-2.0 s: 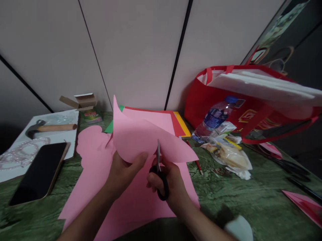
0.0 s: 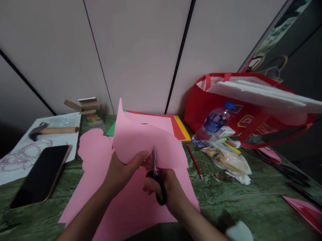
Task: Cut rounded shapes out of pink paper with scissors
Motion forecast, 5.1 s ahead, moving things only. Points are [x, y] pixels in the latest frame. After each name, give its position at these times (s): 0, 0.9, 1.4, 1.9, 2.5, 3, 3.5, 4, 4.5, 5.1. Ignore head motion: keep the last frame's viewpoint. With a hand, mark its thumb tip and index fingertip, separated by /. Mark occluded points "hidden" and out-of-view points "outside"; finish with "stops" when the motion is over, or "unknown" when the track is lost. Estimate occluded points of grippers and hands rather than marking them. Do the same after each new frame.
black-handled scissors: [155, 175] [151, 180] [159, 170] [164, 168] stops
rounded pink paper piece: [137, 143] [134, 140] [142, 143] [144, 147] [144, 149] [143, 149] [143, 148] stops
left hand: [146, 152]/[144, 157] [134, 140]/[139, 145] [145, 149]/[144, 160] [147, 152]/[142, 165] [149, 154]/[144, 166] [148, 153]/[143, 163] [147, 153]/[141, 164] [146, 152]/[140, 163] [144, 152]/[139, 162] [142, 149]/[138, 155]
right hand: [141, 180]/[146, 172] [142, 203]/[138, 163] [149, 177]/[148, 170] [151, 173]/[155, 167] [151, 176]/[156, 169] [151, 175]/[157, 171] [150, 176]/[158, 172] [151, 176]/[158, 172] [151, 176]/[157, 172] [151, 176]/[158, 175]

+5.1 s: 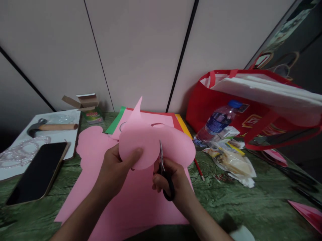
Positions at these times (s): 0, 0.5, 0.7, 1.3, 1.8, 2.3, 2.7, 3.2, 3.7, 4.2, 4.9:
left hand: [141, 149]/[137, 155] [148, 154]/[142, 174] [151, 159]/[143, 176] [150, 160]/[144, 176] [151, 159]/[143, 173] [150, 157]/[143, 171] [148, 157]/[142, 168] [148, 160]/[141, 171] [148, 161]/[143, 171] [147, 160]/[141, 168] [146, 159]/[140, 166]

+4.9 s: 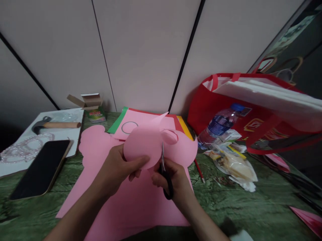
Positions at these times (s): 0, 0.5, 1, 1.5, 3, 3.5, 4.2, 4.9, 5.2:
scalloped pink paper scrap: hidden hidden hidden hidden hidden [179, 153] [184, 161] [182, 158] [183, 158]
left hand: [148, 159]/[142, 165] [148, 160]/[141, 166] [148, 160]/[141, 167] [147, 159]/[140, 167] [146, 150]/[142, 163] [150, 161]/[146, 174] [151, 160]/[148, 172] stops

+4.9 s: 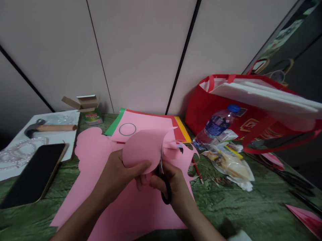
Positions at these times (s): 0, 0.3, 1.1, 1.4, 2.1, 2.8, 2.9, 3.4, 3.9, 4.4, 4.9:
left hand: [150, 163]/[147, 176] [151, 163]/[147, 175] [147, 157]/[144, 169] [149, 158]/[145, 175] [150, 160]/[147, 178] [150, 161]/[146, 183] [150, 161]/[146, 184] [149, 161]/[146, 178] [149, 159]/[144, 176] [147, 153]/[146, 178] [149, 157]/[139, 180]

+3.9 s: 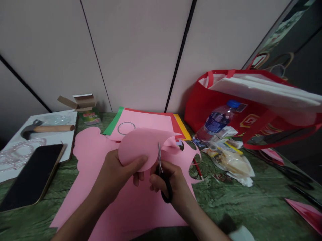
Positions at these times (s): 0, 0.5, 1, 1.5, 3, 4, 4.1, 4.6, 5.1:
left hand: [147, 158]/[142, 175] [145, 151]/[145, 177] [147, 156]/[137, 179] [149, 158]/[139, 182] [152, 161]/[144, 182] [150, 160]/[143, 183] [150, 160]/[143, 183] [148, 158]/[139, 181] [145, 157]/[134, 177]

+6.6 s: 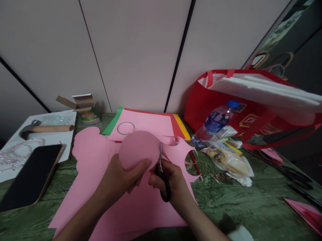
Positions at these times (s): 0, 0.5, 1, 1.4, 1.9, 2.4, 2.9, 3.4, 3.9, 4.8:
rounded pink paper piece: [139, 151] [139, 150] [139, 148] [138, 146] [135, 147] [139, 151] [139, 150] [139, 150] [137, 143] hidden
left hand: [149, 160]/[138, 184] [148, 159]/[135, 185] [147, 158]/[135, 184] [144, 156]/[134, 182] [145, 156]/[133, 182] [148, 161]/[135, 185] [147, 161]/[133, 186] [146, 159]/[132, 183] [141, 153]/[129, 174] unknown
right hand: [145, 179]/[152, 175] [147, 177]/[152, 175] [148, 177]/[153, 177] [148, 177]/[154, 177] [144, 180]/[149, 178] [144, 179]/[152, 177] [145, 179]/[153, 178] [146, 179]/[153, 181] [149, 175]/[154, 177] [155, 175]/[153, 166]

